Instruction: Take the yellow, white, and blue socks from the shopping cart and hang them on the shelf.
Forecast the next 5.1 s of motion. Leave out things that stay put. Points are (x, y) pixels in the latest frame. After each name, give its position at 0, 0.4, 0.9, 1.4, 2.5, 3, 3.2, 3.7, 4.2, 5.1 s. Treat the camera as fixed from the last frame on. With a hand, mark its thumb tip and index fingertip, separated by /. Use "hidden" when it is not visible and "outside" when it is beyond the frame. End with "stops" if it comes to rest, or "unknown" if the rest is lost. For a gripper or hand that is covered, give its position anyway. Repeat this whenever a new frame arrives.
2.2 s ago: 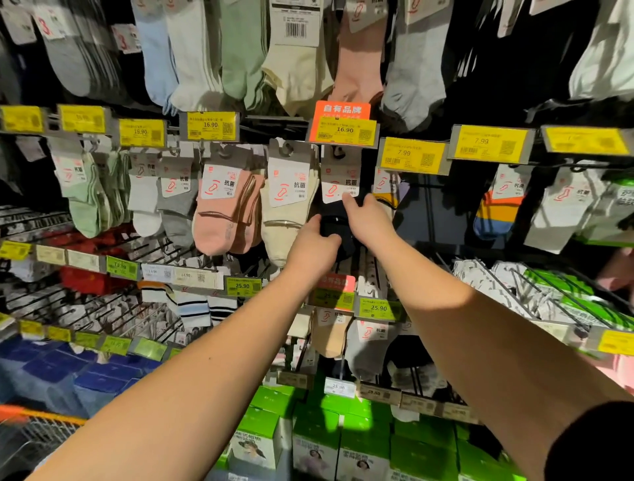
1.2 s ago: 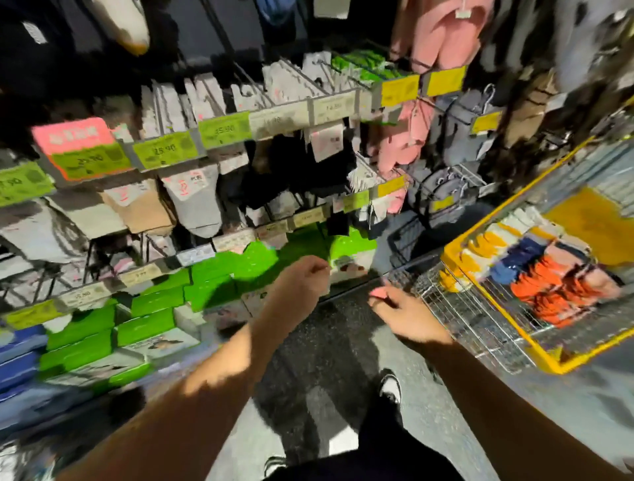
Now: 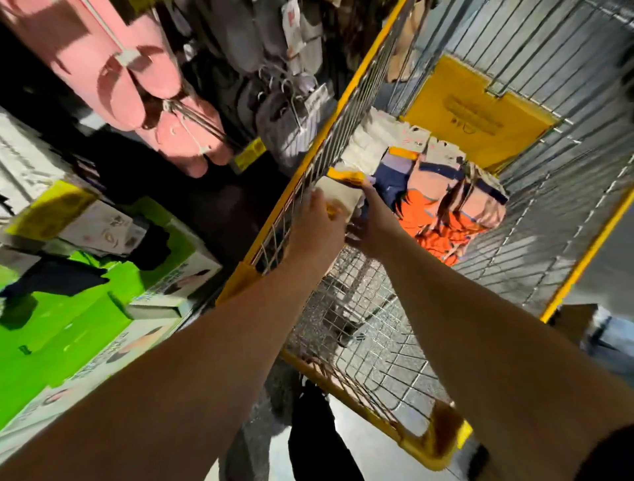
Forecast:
bunch of yellow, white and blue socks: (337, 193) (329, 201) (327, 206) (350, 197) hidden hidden hidden hidden hidden hidden
left hand: (337, 208)/(316, 188) (330, 207)/(327, 207) (316, 210)/(325, 212) (324, 202)/(321, 203) unknown
right hand: (358, 181)/(341, 204) (338, 195)/(333, 214) (335, 199)/(327, 215) (345, 207)/(339, 214) unknown

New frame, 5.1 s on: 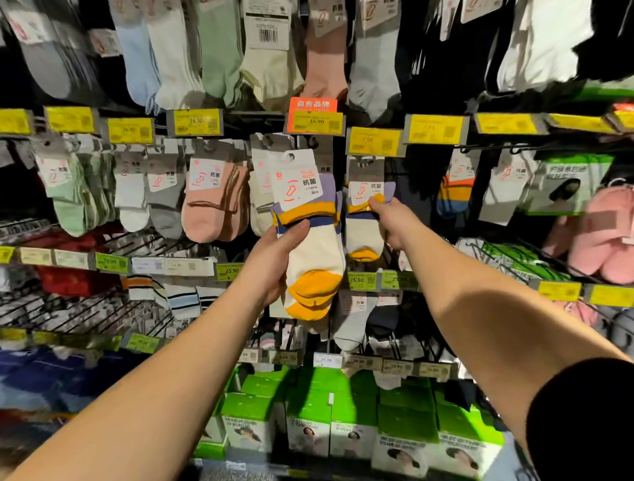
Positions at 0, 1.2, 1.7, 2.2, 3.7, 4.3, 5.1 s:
bunch of yellow, white and blue socks: (309, 238) (323, 251) (312, 247) (313, 240) (322, 254) (330, 259) (315, 250)
yellow, white and blue sock pair: (366, 210) (368, 187) (368, 187) hidden hidden hidden hidden
yellow, white and blue sock pair: hidden (348, 240) (383, 237) (377, 215) (372, 199) (372, 199) hidden
yellow, white and blue sock pair: hidden hidden hidden hidden hidden (345, 249) (370, 222)
left hand: (307, 227)/(311, 215) (357, 244)/(336, 231) (303, 226)/(299, 222) (306, 216)/(300, 216) (321, 226)/(313, 227) (302, 228)/(318, 234) (303, 227)/(305, 229)
right hand: (369, 196)/(373, 202) (353, 232)/(351, 227) (389, 231)/(381, 218) (386, 199)/(385, 198) (372, 231)/(367, 234) (345, 242)/(349, 238) (374, 206)/(368, 204)

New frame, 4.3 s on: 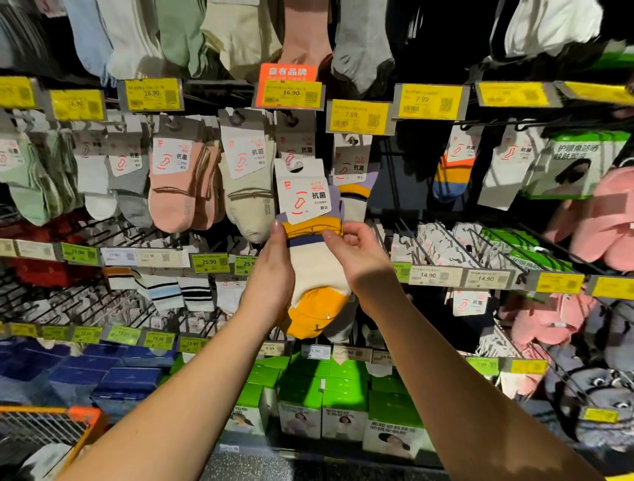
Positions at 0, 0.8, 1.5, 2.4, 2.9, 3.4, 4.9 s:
bunch of yellow, white and blue socks: (307, 253) (290, 244) (303, 241) (318, 244) (309, 243) (294, 246) (311, 241)
yellow, white and blue sock pair: (317, 246) (350, 213) (354, 199) (362, 175) (362, 175) hidden hidden
yellow, white and blue sock pair: hidden hidden hidden hidden (338, 240) (360, 214) (351, 193)
left hand: (273, 220)/(295, 225) (276, 217)/(279, 219) (290, 209)/(294, 215) (298, 214)/(307, 217) (315, 216)/(318, 218) (272, 214)/(280, 215) (296, 207)/(304, 213)
right hand: (324, 234)/(330, 229) (358, 193)/(352, 190) (362, 179)/(363, 185) (346, 217)/(342, 224) (349, 214)/(342, 220) (369, 195)/(366, 192) (359, 194)/(376, 206)

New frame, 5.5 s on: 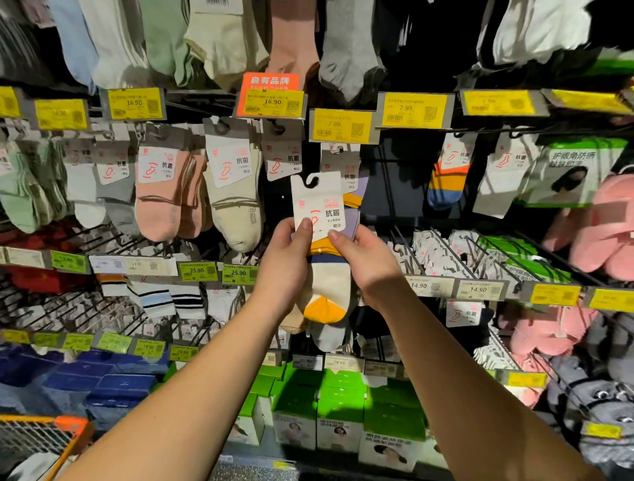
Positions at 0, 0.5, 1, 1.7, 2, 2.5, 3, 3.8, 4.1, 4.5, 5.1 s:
bunch of yellow, white and blue socks: (323, 248) (340, 217) (345, 215) (339, 208) (328, 202) stops
left hand: (304, 218)/(312, 222) (324, 201)/(322, 206) (335, 198)/(332, 203) (324, 211)/(330, 208) (318, 226)/(312, 216) (346, 356)/(351, 360) outside outside outside outside outside
right hand: (329, 230)/(324, 220) (347, 198)/(342, 193) (353, 195)/(349, 191) (345, 187)/(362, 198) (346, 204)/(372, 211) (395, 386)/(394, 378) outside outside outside outside outside

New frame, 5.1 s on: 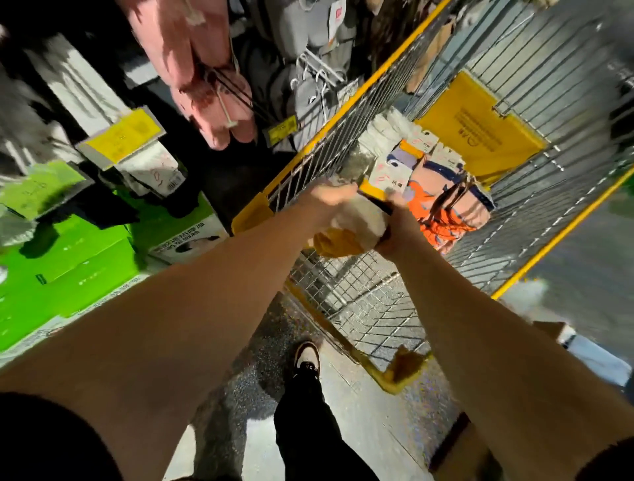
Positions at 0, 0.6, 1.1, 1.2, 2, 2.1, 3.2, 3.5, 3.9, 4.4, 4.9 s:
second bunch of yellow, white and blue socks: (365, 206) (171, 264) hidden hidden hidden hidden hidden hidden hidden hidden hidden
left hand: (350, 183)/(339, 189) outside/(157, 198) unknown
right hand: (381, 192)/(359, 200) (160, 218)/(139, 186) unknown

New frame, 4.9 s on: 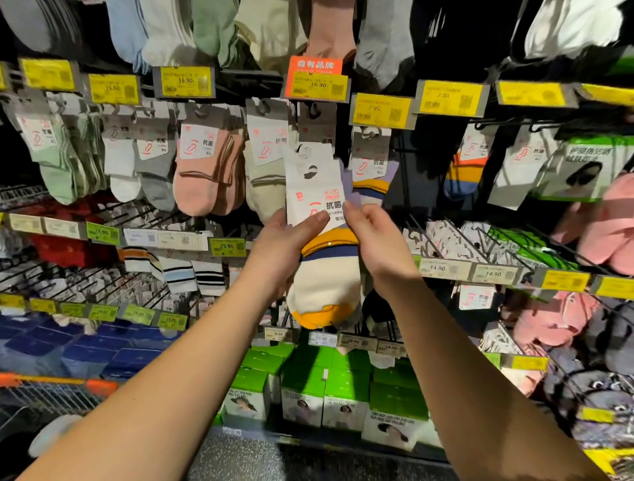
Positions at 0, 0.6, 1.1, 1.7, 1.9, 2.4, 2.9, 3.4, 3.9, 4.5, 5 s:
second bunch of yellow, white and blue socks: (322, 238) (299, 235) (295, 230) (296, 228) (295, 225) (300, 226) (304, 239) (328, 250) (315, 228) (308, 223) (311, 222)
yellow, white and blue sock pair: hidden (338, 242) (374, 206) (377, 192) (376, 192) (372, 184) (380, 181) (380, 181) (380, 181) hidden hidden
yellow, white and blue sock pair: hidden hidden hidden hidden hidden hidden hidden (335, 261) (341, 263) (377, 201) (372, 194)
left hand: (324, 217)/(318, 209) (306, 199)/(306, 202) (285, 193)/(290, 189) (283, 196)/(290, 194) (281, 195)/(288, 193) (289, 191)/(295, 190) (295, 205)/(300, 205) (323, 225)/(324, 218) (317, 213)/(317, 211) (295, 204)/(298, 202) (298, 202)/(303, 202)
right hand: (341, 195)/(336, 214) (350, 214)/(342, 207) (386, 179)/(376, 176) (387, 165)/(379, 164) (387, 167)/(382, 170) (381, 156)/(401, 168) (394, 181)/(396, 193) (347, 229)/(350, 229) (354, 232)/(348, 224) (391, 169)/(393, 172) (388, 162)/(394, 170)

